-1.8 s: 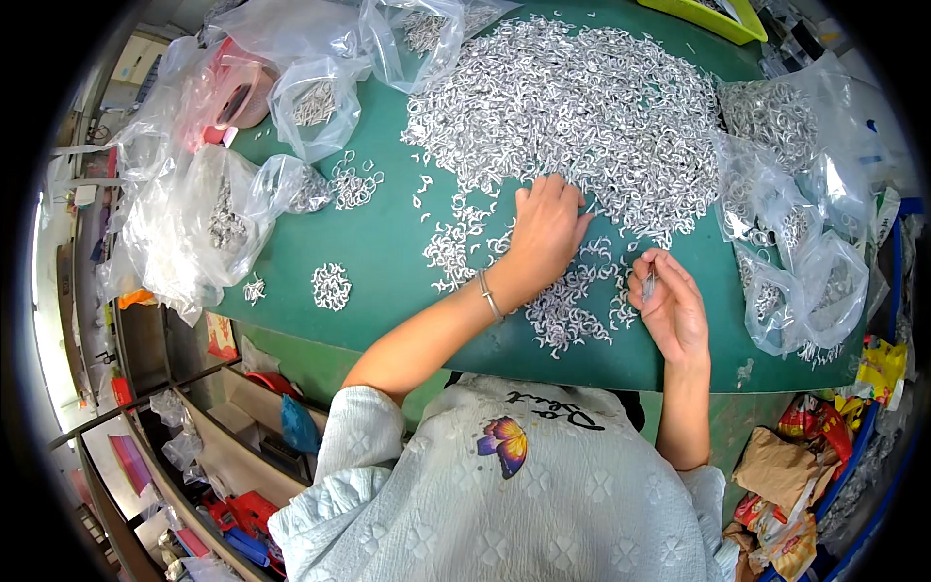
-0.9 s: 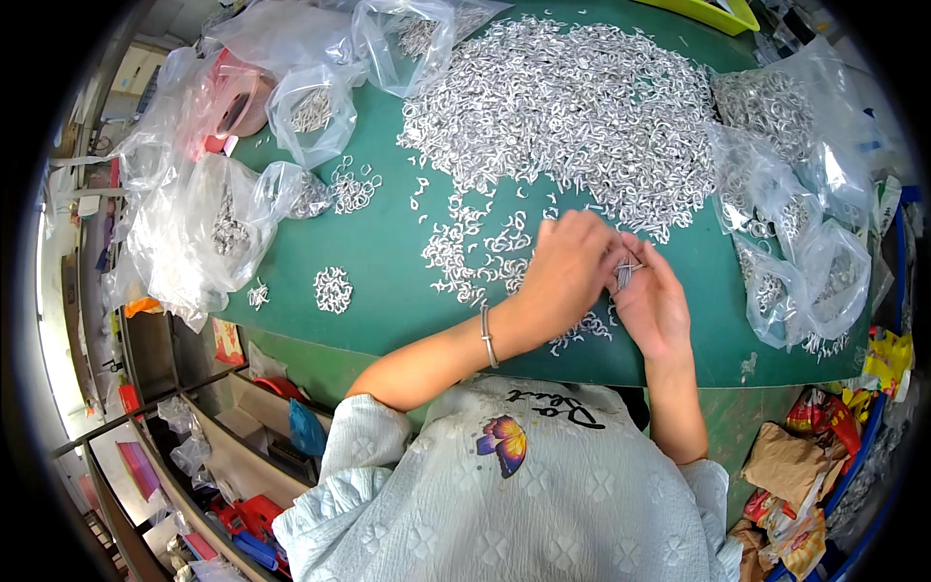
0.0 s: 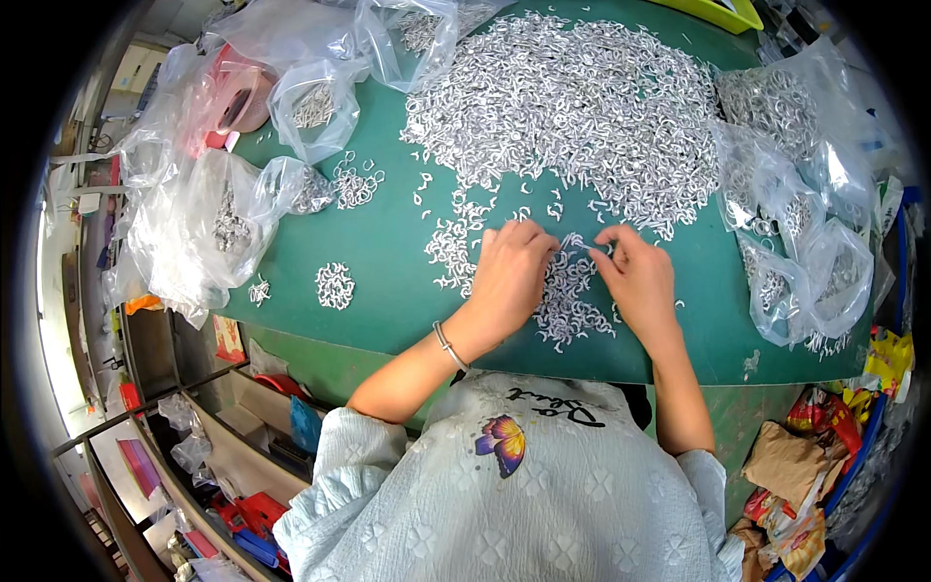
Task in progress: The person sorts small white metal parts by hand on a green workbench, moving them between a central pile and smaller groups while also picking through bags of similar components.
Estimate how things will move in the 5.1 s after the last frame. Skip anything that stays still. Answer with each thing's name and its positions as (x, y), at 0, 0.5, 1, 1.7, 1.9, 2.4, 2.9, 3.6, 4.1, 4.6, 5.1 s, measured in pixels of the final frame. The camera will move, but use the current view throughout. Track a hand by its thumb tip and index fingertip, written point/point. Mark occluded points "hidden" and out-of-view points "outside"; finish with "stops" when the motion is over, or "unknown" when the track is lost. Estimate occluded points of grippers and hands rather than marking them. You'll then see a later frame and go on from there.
bunch of thin metal pins: (644, 279) (636, 281) (628, 283) (606, 276) (576, 268) (500, 252) (399, 159) hidden hidden hidden hidden
left hand: (548, 257)/(554, 245) (559, 248)/(556, 238) (555, 243)/(552, 235) (564, 254)/(572, 224) (565, 255)/(604, 257) (500, 230)/(520, 220) (380, 145)/(393, 130) (387, 117)/(386, 108) (388, 114)/(389, 113) (460, 125)/(467, 108) (528, 241)/(526, 196)
right hand: (594, 255)/(607, 245) (638, 251)/(630, 260) (634, 244)/(617, 267) (632, 246)/(600, 251) (579, 276)/(558, 281) (617, 269)/(603, 264) (610, 269)/(598, 268) (600, 274)/(590, 272) (612, 269)/(602, 266) (627, 237)/(618, 233) (594, 288)/(599, 231)

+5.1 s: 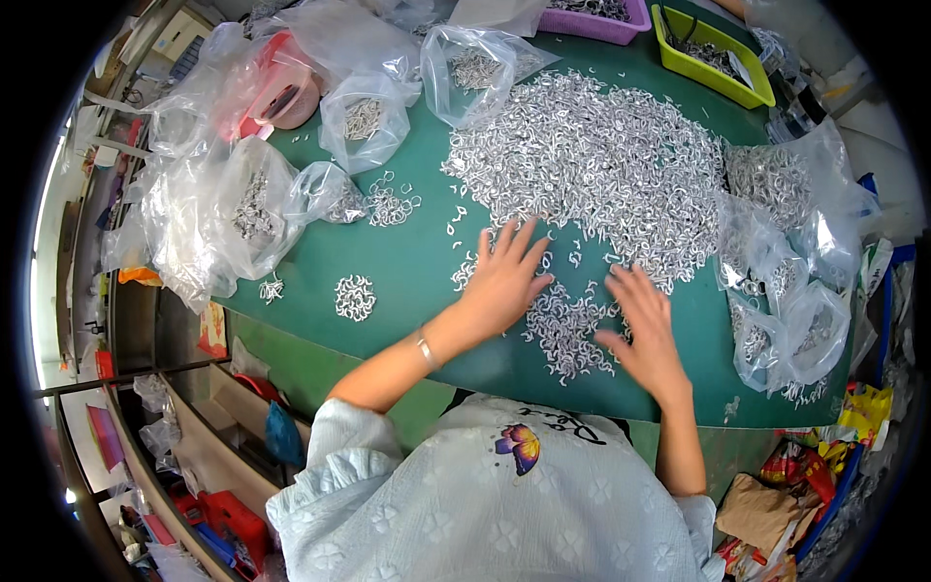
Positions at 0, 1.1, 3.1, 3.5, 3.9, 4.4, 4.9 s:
small cluster of white curved metal parts: (567, 332) (524, 321) hidden hidden hidden hidden hidden
small metal piece: hidden hidden hidden hidden (485, 298) (508, 318) (536, 337)
left hand: (544, 282)/(548, 241) (504, 321)/(511, 300) (489, 320)/(487, 312) (484, 308)/(484, 304) (473, 292)/(483, 297) (506, 331)/(504, 325) (522, 347)/(520, 338)
right hand: (600, 330)/(610, 280) (572, 349)/(571, 321) (518, 320)/(517, 320) (536, 320)/(528, 322) (519, 320)/(510, 318) (510, 316)/(514, 318) (537, 329)/(539, 347)

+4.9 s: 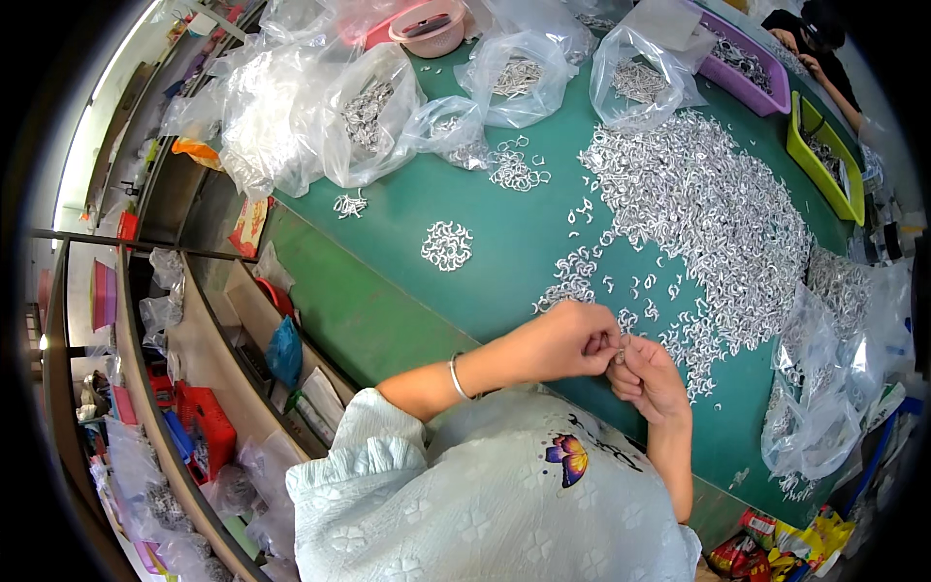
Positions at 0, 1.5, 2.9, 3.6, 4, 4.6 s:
left hand: (606, 356)/(607, 346) (599, 217)/(607, 201) (636, 365)/(656, 353) (588, 350)/(606, 318) (615, 374)/(635, 361) (603, 366)/(620, 361)
right hand: (625, 343)/(618, 361) (646, 357)/(645, 329) (811, 386)/(808, 379) (624, 397)/(643, 367) (679, 377)/(687, 363) (691, 359)/(697, 361)

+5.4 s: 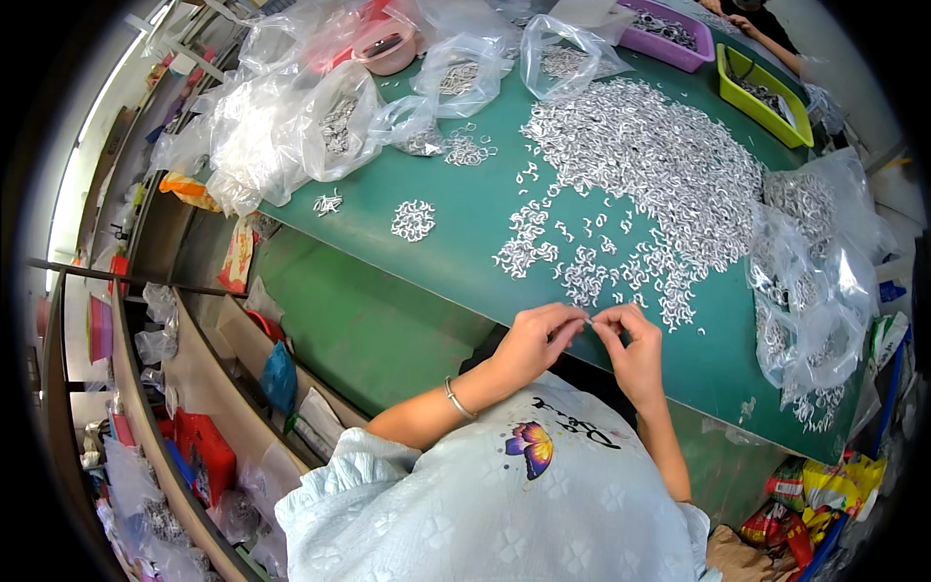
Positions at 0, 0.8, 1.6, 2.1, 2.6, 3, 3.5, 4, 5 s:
small metal pin: (588, 320) (517, 270) (488, 239) (490, 245) (554, 276) (609, 305) (609, 293) (595, 274) hidden
left hand: (580, 327)/(587, 309) (522, 273)/(516, 267) (482, 247)/(477, 242) (486, 253)/(488, 256) (571, 292)/(575, 294) (604, 315)/(610, 313) (598, 290)/(600, 288) (586, 271)/(596, 268) (584, 311)/(608, 284)
right hand: (597, 326)/(599, 322) (638, 445)/(642, 429) (633, 457)/(639, 434) (639, 449)/(641, 434) (630, 423)/(632, 411) (613, 307)/(611, 297) (604, 301)/(606, 269) (599, 292)/(601, 257) (622, 348)/(645, 307)

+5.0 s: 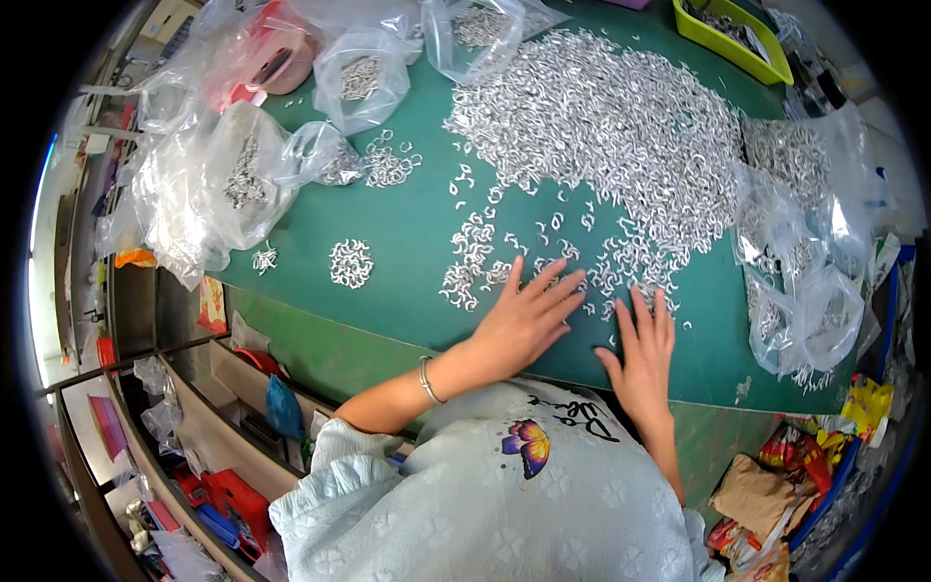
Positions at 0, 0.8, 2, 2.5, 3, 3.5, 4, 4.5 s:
few white curved metal parts: hidden hidden (585, 335) (588, 336) (584, 338) (572, 341) stops
left hand: (555, 322)/(577, 290) (557, 292)/(583, 254) (558, 339)/(571, 315) (558, 342)/(576, 322) (558, 347)/(577, 330) stops
right hand: (603, 348)/(622, 303) (628, 318)/(644, 279) (604, 358)/(607, 320) (593, 387)/(597, 345) (605, 387)/(610, 352) (582, 385)/(582, 347) (612, 391)/(623, 352) (666, 368)/(678, 335)

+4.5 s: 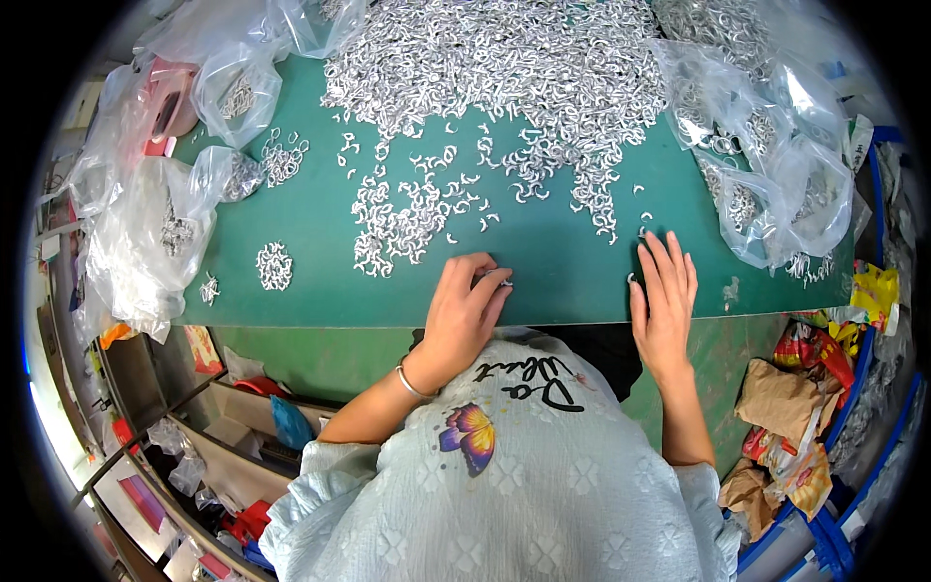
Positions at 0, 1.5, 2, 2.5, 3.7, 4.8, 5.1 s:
few white curved metal parts: (506, 282) (533, 286) (539, 283) (523, 276) (514, 274) (501, 260) hidden
left hand: (505, 293)/(508, 272) (528, 294)/(534, 275) (539, 302)/(547, 271) (532, 300)/(536, 287) (516, 295)/(525, 279) (511, 286)/(517, 268) (542, 292)/(553, 269)
right hand: (633, 286)/(636, 246) (617, 244)/(626, 205) (561, 329)/(566, 278) (618, 303)/(632, 253) (625, 284)/(638, 273) (585, 314)/(602, 253) (605, 301)/(627, 248)

